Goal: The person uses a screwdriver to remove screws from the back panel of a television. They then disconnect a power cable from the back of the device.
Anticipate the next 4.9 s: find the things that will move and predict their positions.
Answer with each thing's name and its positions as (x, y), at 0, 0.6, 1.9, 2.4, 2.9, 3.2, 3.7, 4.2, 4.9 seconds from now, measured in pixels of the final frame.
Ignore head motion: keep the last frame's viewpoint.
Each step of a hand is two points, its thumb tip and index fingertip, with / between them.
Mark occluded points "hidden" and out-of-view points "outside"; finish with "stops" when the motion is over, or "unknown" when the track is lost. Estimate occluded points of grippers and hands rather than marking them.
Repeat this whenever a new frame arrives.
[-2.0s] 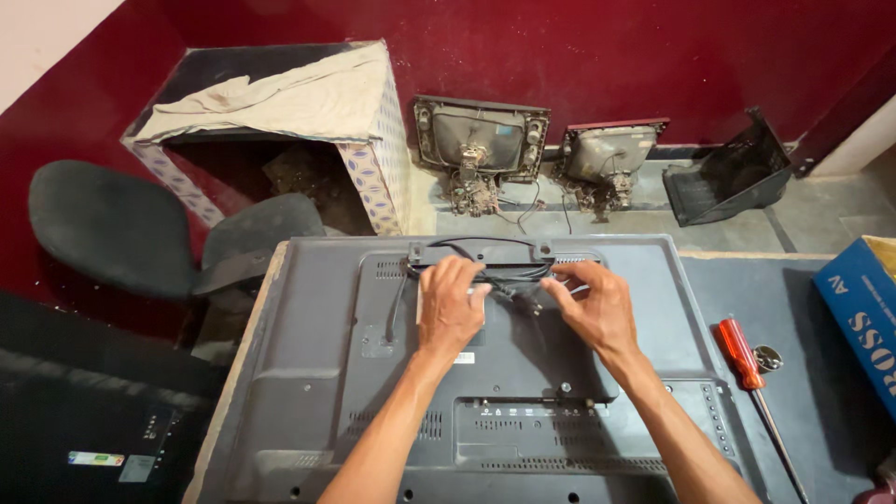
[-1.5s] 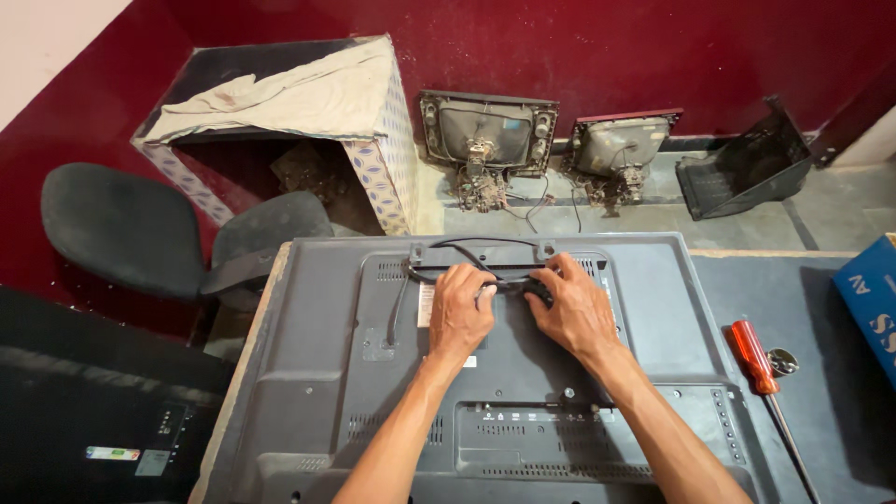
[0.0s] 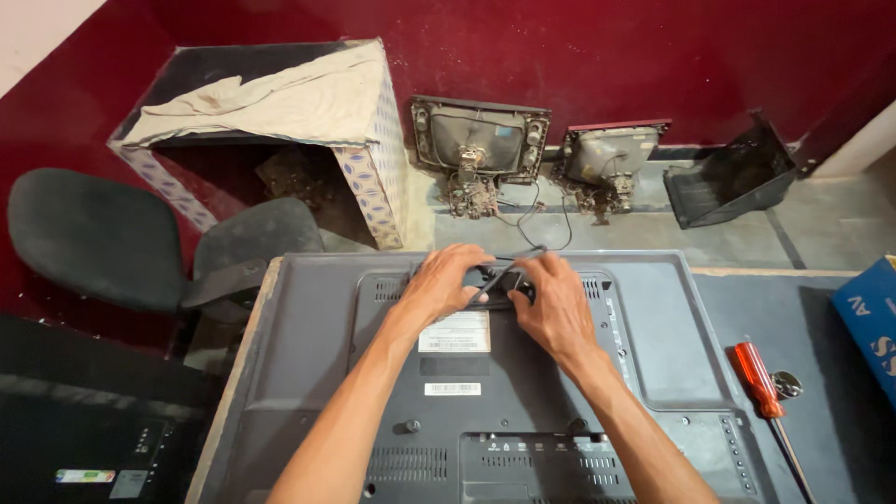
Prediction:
black power cord with plug: (496, 284) (504, 295) (466, 284) (467, 280) (484, 286) (488, 289) (491, 285) stops
left hand: (481, 298)/(488, 257) (478, 244)/(472, 240) (388, 283)/(400, 253) (400, 276)/(403, 254) (424, 308)/(424, 273) (486, 330)/(493, 314) (547, 320)/(558, 303) (577, 327)/(579, 312) (473, 331)/(483, 320)
right hand: (512, 297)/(521, 253) (570, 294)/(572, 286) (516, 263)/(515, 249) (514, 251)/(507, 242) (538, 257)/(523, 252) (531, 277)/(525, 252) (539, 271)/(537, 252) (523, 254)/(523, 240) (533, 253)/(531, 236)

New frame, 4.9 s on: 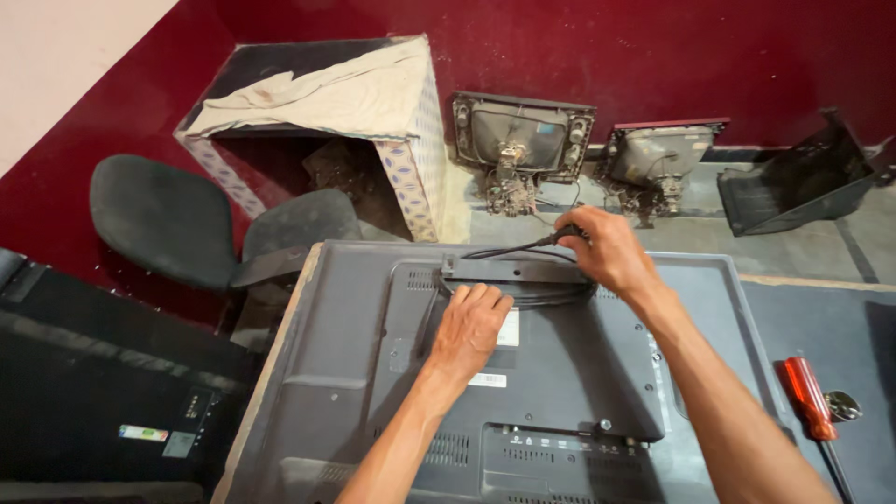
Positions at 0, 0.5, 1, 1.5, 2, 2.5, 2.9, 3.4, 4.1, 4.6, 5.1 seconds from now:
black power cord with plug: (521, 273) (522, 269) (533, 272) (530, 275) (530, 279) (541, 281) (540, 280) (543, 280) (546, 279) (544, 278) (537, 276)
left hand: (495, 316)/(506, 305) (492, 317)/(505, 296) (510, 256)/(513, 244) (525, 248)/(524, 234) (531, 250)/(539, 234) (541, 252)/(539, 245) (534, 242)/(528, 250) (535, 239)/(532, 246) (540, 234)/(538, 235) (536, 235)/(541, 232) (529, 230)/(528, 226)
right hand: (561, 241)/(560, 223) (564, 236)/(564, 219) (566, 236)/(563, 223) (547, 254)/(551, 234) (558, 249)/(550, 245) (568, 252)/(555, 221) (562, 243)/(560, 227) (577, 255)/(564, 247) (580, 255)/(567, 234) (566, 265)/(562, 238) (555, 246)/(557, 231)

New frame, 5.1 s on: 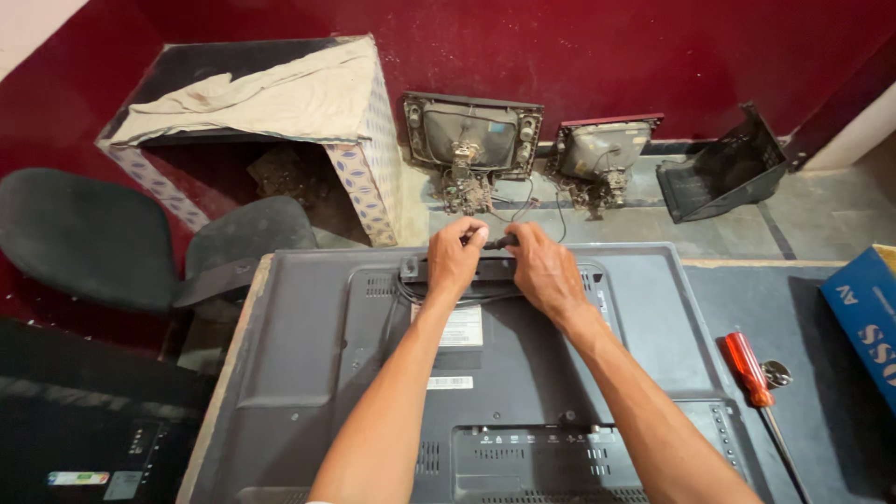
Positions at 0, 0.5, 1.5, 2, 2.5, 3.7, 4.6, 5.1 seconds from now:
left hand: (483, 232)/(481, 228) (469, 276)/(460, 242) (496, 338)/(493, 286) (534, 339)/(522, 290) (528, 347)/(516, 300) (469, 479)/(442, 436) (427, 430)/(415, 404) (422, 430)/(406, 414)
right hand: (508, 247)/(509, 232) (511, 242)/(509, 225) (536, 276)/(554, 231) (548, 302)/(553, 281) (541, 294)/(556, 284) (601, 448)/(595, 395) (571, 422)/(575, 411) (601, 472)/(609, 408)

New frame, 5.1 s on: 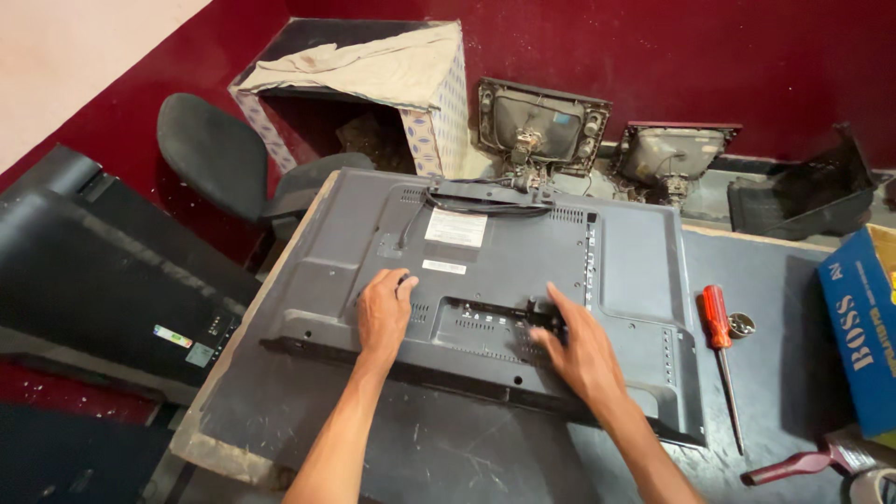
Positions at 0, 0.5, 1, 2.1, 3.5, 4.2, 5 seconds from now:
red-handled screwdriver: (722, 354) (722, 354) (752, 366) (735, 370) stops
small round metal magnet: (741, 326) (741, 326) (771, 327) (757, 331) stops
left hand: (412, 281)/(405, 270) (430, 372)/(422, 334) (403, 370)/(405, 328) (356, 361)/(361, 318) (446, 383)/(466, 336) (448, 391)/(456, 361) (444, 383)/(457, 359)
right hand: (536, 333)/(554, 287) (714, 383)/(726, 365) (750, 382)/(755, 368) (627, 437)/(647, 379) (483, 407)/(480, 339) (480, 419)/(468, 350) (479, 419)/(464, 357)

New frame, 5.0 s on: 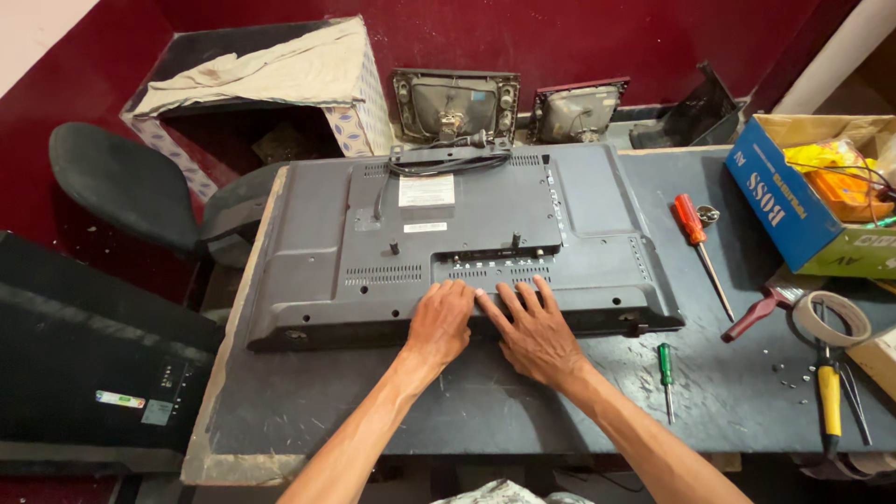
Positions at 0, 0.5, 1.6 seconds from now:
dark grey flat-screen television: (455, 241) (459, 247) (495, 257)
left hand: (461, 328)/(469, 300) (472, 328)/(479, 298) (445, 303)/(482, 208)
right hand: (504, 346)/(481, 290) (507, 325)/(488, 282) (564, 316)/(522, 198)

